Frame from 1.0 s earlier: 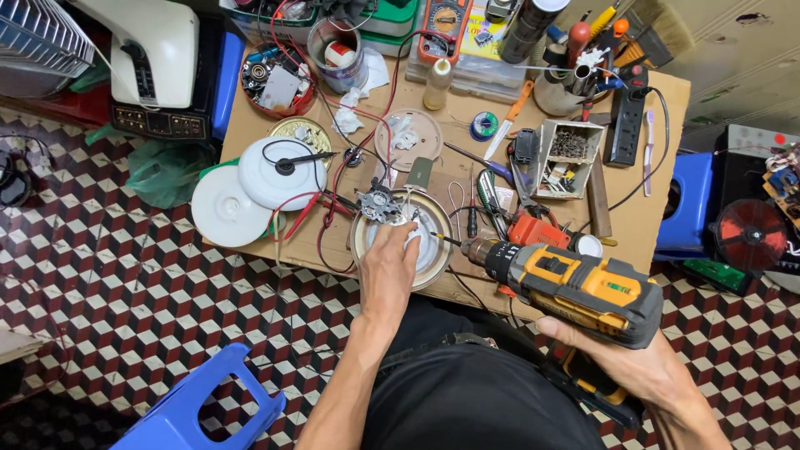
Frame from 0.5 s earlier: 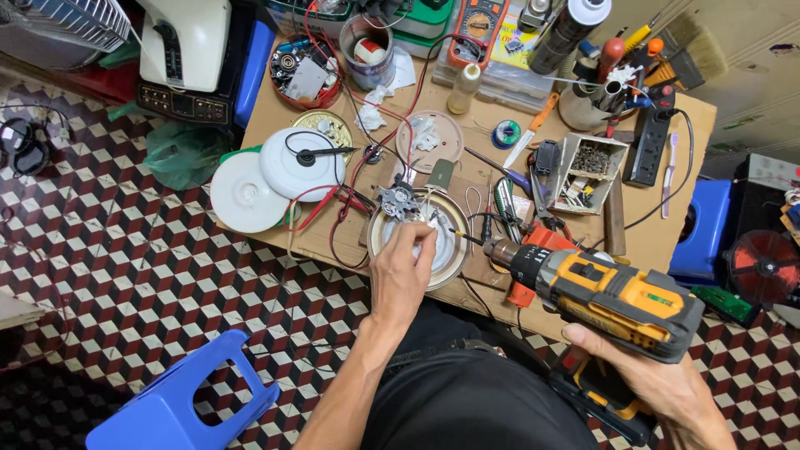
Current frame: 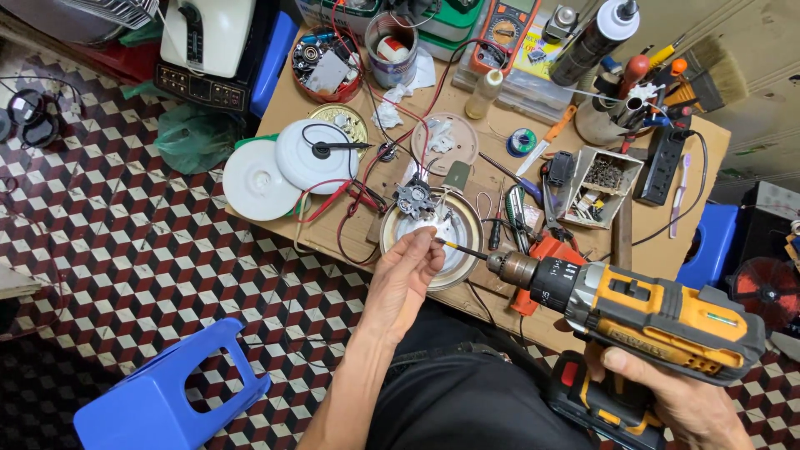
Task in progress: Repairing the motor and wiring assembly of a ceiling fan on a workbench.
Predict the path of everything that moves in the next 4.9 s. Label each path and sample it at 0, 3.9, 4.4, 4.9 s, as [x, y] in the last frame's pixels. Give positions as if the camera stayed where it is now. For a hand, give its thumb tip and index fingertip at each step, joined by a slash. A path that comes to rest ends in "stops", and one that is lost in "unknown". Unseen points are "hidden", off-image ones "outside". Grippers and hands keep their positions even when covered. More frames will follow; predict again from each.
yellow and black cordless drill: [650, 315] hidden hidden [488, 398]
small metal and black switch assembly: [415, 199] [415, 199] [432, 196] [442, 199]
left hand: [420, 240]/[433, 233] [429, 240]/[443, 249] [427, 219]/[427, 197] [445, 220]/[440, 202]

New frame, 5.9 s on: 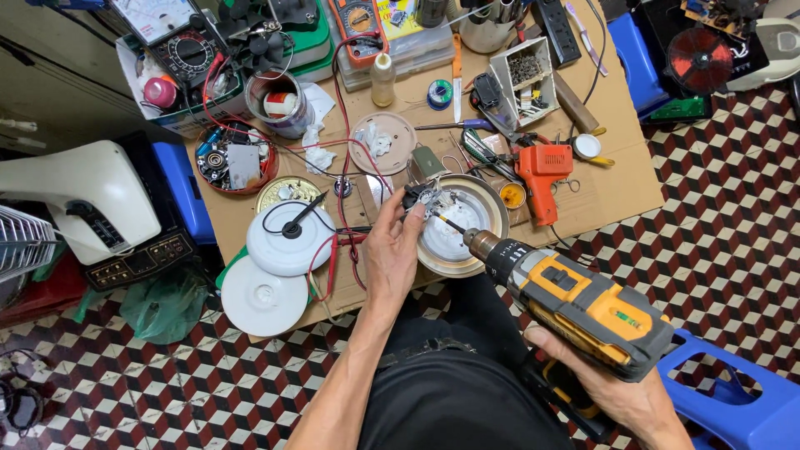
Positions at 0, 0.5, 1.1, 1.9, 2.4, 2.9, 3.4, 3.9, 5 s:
yellow and black cordless drill: [578, 302] [572, 299] [567, 297] [561, 302] [555, 312] [571, 264] [563, 246] [608, 224] [620, 207]
small metal and black switch assembly: [422, 198] [421, 199] [419, 201] [420, 203] [427, 203] [417, 202] [420, 203] [419, 204] [415, 215]
left hand: [420, 211]/[405, 190] [417, 211]/[405, 189] [417, 211]/[405, 190] [415, 211]/[403, 193] [421, 205]/[412, 189] [403, 202]/[399, 189] [407, 202]/[401, 189] [412, 204]/[405, 190] [474, 225]/[452, 200]
right hand: [540, 340]/[539, 320] [534, 345]/[532, 313] [532, 341]/[533, 309] [551, 349]/[532, 326] [552, 343]/[544, 284] [534, 296]/[536, 272] [524, 278]/[530, 257] [579, 267]/[581, 253] [594, 244]/[596, 245]

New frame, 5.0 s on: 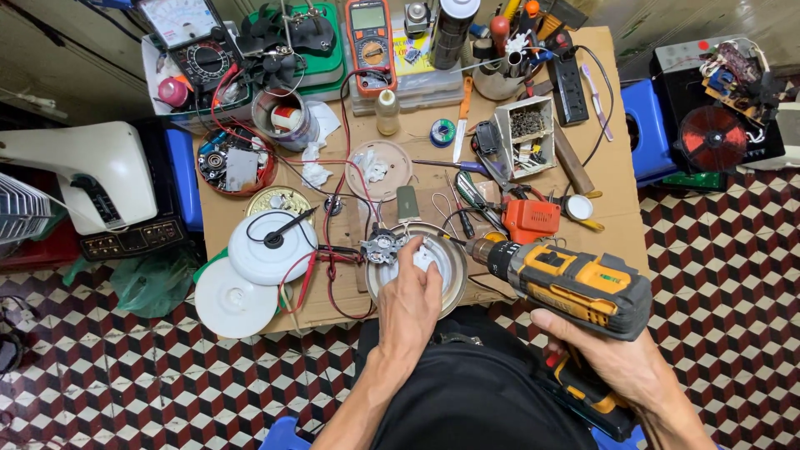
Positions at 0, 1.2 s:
yellow and black cordless drill: [572, 283] [587, 274]
left hand: [432, 268]/[417, 239] [435, 237]/[426, 236]
right hand: [538, 315]/[544, 315] [556, 311]/[558, 307]

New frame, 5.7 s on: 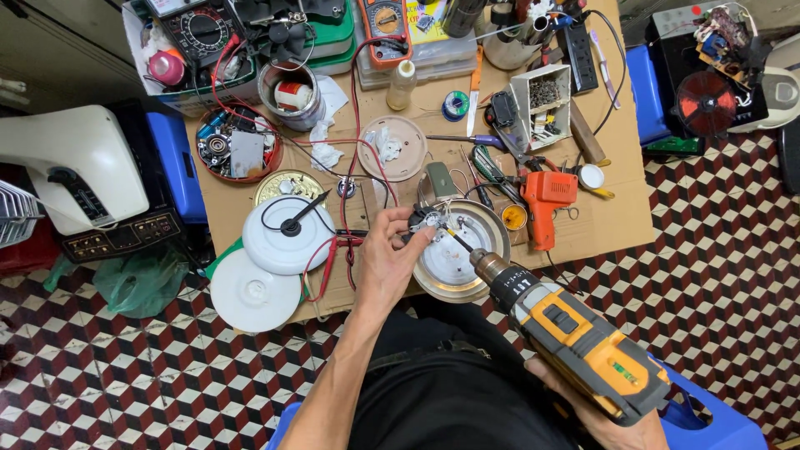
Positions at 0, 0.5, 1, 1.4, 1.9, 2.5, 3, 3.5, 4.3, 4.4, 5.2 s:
yellow and black cordless drill: hidden [588, 324] [583, 320] [577, 320] [566, 323] [560, 319] [641, 318] [661, 214] [628, 177] [606, 180] [606, 180]
orange and blue screwdriver: hidden hidden hidden hidden hidden hidden outside outside outside outside [537, 104]
small metal and black switch assembly: [428, 221] [426, 221] [424, 221] [424, 220] [423, 220] [423, 217] [433, 213] [432, 195] [415, 215] [414, 215] [407, 219]
round metal housing with green handle: [458, 250] [458, 250] [458, 250] [458, 250] [458, 250] [458, 250] [468, 235] [479, 220] [464, 232] [462, 233] [451, 245]
left hand: [432, 233]/[411, 213] [430, 235]/[416, 210] [429, 234]/[417, 209] [429, 233]/[417, 207] [427, 232]/[415, 207] [426, 228]/[417, 204] [432, 223]/[420, 200] [435, 201]/[412, 182] [406, 214]/[395, 207] [406, 215]/[393, 206] [420, 219]/[389, 201]

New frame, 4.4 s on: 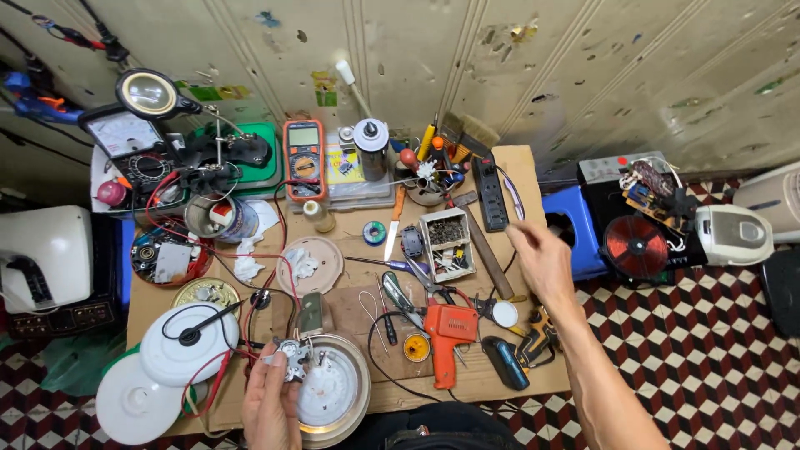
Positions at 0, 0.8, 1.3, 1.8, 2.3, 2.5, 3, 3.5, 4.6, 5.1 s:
orange and blue screwdriver: [438, 150] [393, 275] [353, 387] [356, 392] [351, 397] [353, 395] [336, 404] [338, 397] [345, 399] [338, 402]
small metal and black switch assembly: [292, 357] [255, 374] [263, 370] stops
round metal housing with green handle: [324, 389] [268, 417] [265, 421] [263, 425] [264, 425] [262, 425] [252, 432] [247, 436] [268, 419] [263, 424]
left hand: [278, 360]/[277, 344] [260, 378]/[247, 351] [274, 374]/[254, 351] [273, 376]/[254, 354] [274, 376]/[256, 354] [271, 377]/[256, 354] [270, 380]/[248, 362] [268, 378]/[247, 359] [263, 376]/[253, 355] [273, 378]/[259, 359]

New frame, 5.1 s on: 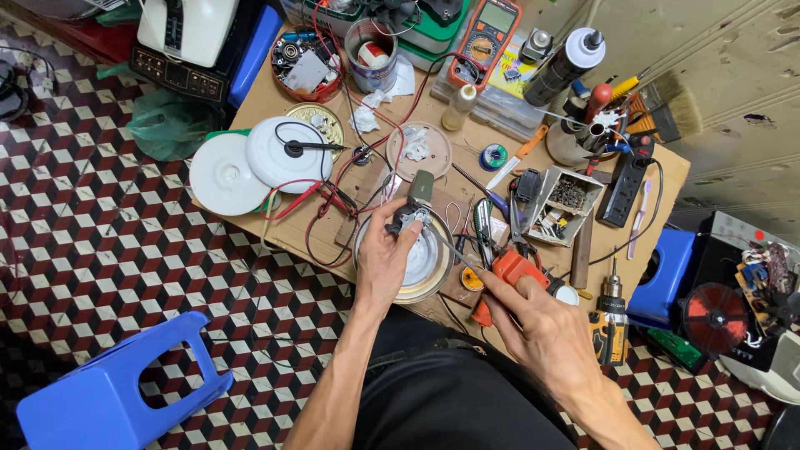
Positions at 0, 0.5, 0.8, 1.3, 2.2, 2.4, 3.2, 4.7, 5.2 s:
left hand: [418, 227]/[410, 204] [419, 226]/[410, 202] [418, 225]/[410, 201] [402, 217]/[402, 195] [393, 214]/[402, 197] [394, 213]/[402, 197] [382, 211]/[401, 197] [385, 211]/[397, 190] [381, 212]/[395, 187]
right hand: [492, 305]/[486, 271] [487, 299]/[485, 270] [482, 299]/[481, 271] [482, 296]/[483, 270] [478, 307]/[477, 284] [479, 307]/[475, 284] [478, 303]/[474, 282] [472, 293]/[476, 271] [470, 291]/[476, 274]

